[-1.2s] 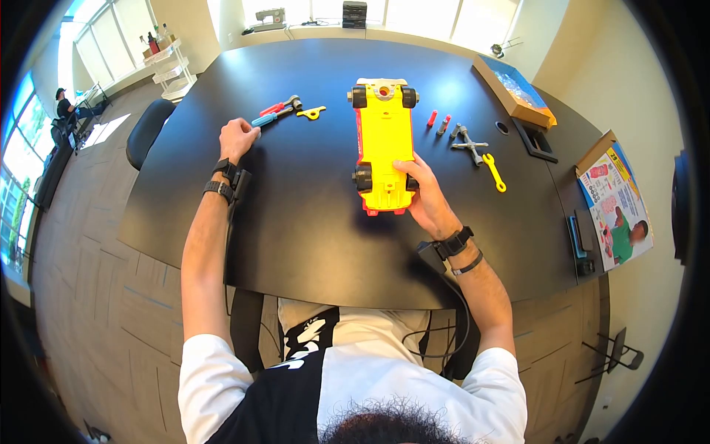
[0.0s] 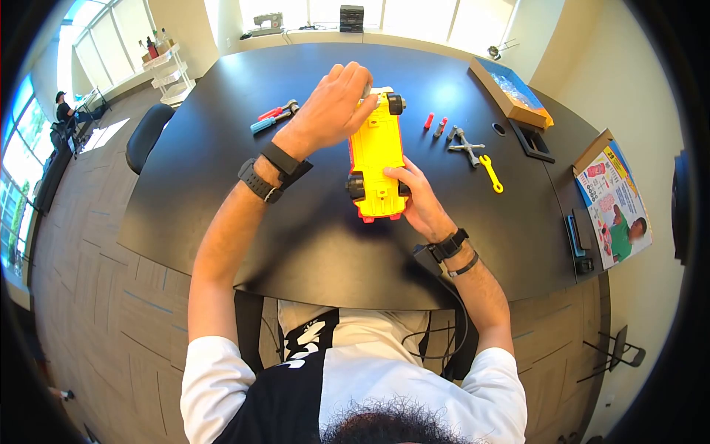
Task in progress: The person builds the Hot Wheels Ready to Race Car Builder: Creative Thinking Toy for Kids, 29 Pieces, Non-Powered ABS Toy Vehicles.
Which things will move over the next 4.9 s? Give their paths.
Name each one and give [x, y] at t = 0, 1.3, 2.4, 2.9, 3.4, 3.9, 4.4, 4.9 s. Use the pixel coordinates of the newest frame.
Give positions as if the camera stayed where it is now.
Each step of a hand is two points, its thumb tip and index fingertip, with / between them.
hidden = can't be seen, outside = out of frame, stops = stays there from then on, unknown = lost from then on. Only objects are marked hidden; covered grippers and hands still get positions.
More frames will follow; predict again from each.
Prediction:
red and yellow toy car: [377, 153] [374, 156] [375, 151] [377, 151] [378, 150] [382, 148] [401, 118] [406, 121]
gray round plastic screw: [366, 91] [370, 99] [371, 98] [372, 98] [374, 98] [380, 97] [410, 75] hidden
left hand: [375, 93]/[364, 83] [377, 109]/[379, 86] [376, 107]/[354, 61] [370, 104]/[358, 66] [378, 105]/[368, 90] [355, 79]/[350, 66] [388, 149]/[387, 112] [389, 146]/[387, 123]
right hand: [386, 166]/[378, 152] [386, 167]/[376, 151] [386, 171]/[381, 153] [387, 171]/[382, 152] [389, 173]/[383, 146] [392, 169]/[387, 147] [408, 144]/[413, 116] [395, 140]/[403, 116]

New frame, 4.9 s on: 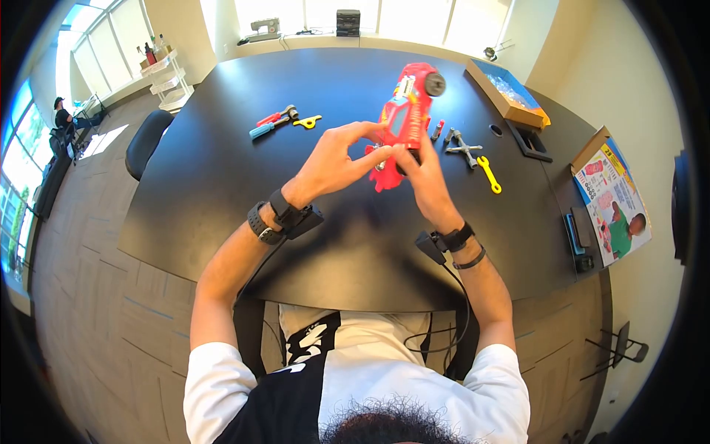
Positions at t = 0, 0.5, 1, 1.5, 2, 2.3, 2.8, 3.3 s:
red and yellow toy car: [404, 124] [386, 134] [380, 134] [381, 134] [374, 177] [372, 116] [371, 120] [368, 143]
left hand: [388, 150]/[385, 126] [370, 127]/[375, 122] [357, 122]/[365, 119] [303, 90]/[347, 117] [319, 146]/[343, 153] [336, 130]/[352, 117] [355, 125]/[362, 125] [356, 143]/[354, 148]
right hand: [393, 143]/[401, 120] [399, 149]/[399, 125] [395, 150]/[397, 125] [416, 136]/[402, 120] [432, 115]/[404, 121] [406, 126]/[387, 132] [387, 132]/[384, 123] [379, 148]/[378, 148]

